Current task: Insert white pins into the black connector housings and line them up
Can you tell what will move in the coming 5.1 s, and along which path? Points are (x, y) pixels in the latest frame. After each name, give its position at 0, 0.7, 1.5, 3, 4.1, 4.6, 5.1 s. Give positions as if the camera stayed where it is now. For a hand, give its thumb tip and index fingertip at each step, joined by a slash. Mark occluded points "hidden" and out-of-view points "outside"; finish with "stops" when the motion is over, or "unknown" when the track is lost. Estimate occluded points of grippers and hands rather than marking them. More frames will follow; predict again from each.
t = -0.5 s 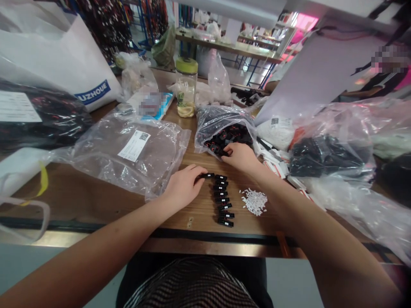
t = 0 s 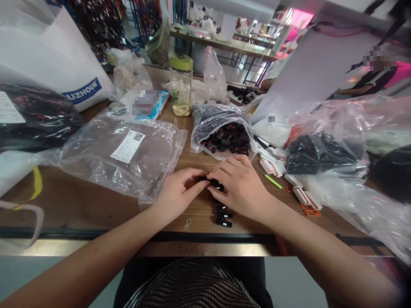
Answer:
black connector housing: (214, 182) (201, 199) (195, 200) (200, 200) (201, 201) (201, 201) (195, 200)
left hand: (205, 183)/(206, 175) (199, 201)/(200, 200) (196, 203)/(196, 202) stops
right hand: (216, 181)/(214, 179) (253, 186)/(252, 193) (204, 198)/(204, 202) (244, 184)/(244, 191) (245, 185)/(245, 190) (239, 189)/(238, 193) (205, 199)/(206, 204)

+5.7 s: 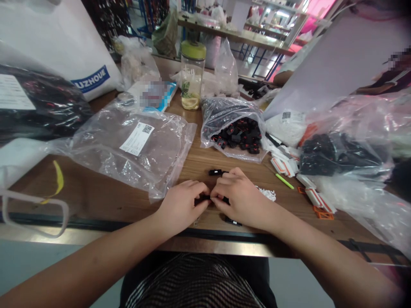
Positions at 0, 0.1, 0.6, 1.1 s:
black connector housing: (205, 197) (205, 198) (208, 191) (213, 177)
small white pin: hidden hidden (210, 191) (214, 177)
left hand: (204, 200)/(205, 199) (204, 200)/(204, 199) (205, 193)/(207, 192) (206, 179)/(210, 177)
right hand: (215, 197)/(215, 203) (215, 196)/(215, 203) (228, 189)/(224, 190) (260, 168)/(256, 169)

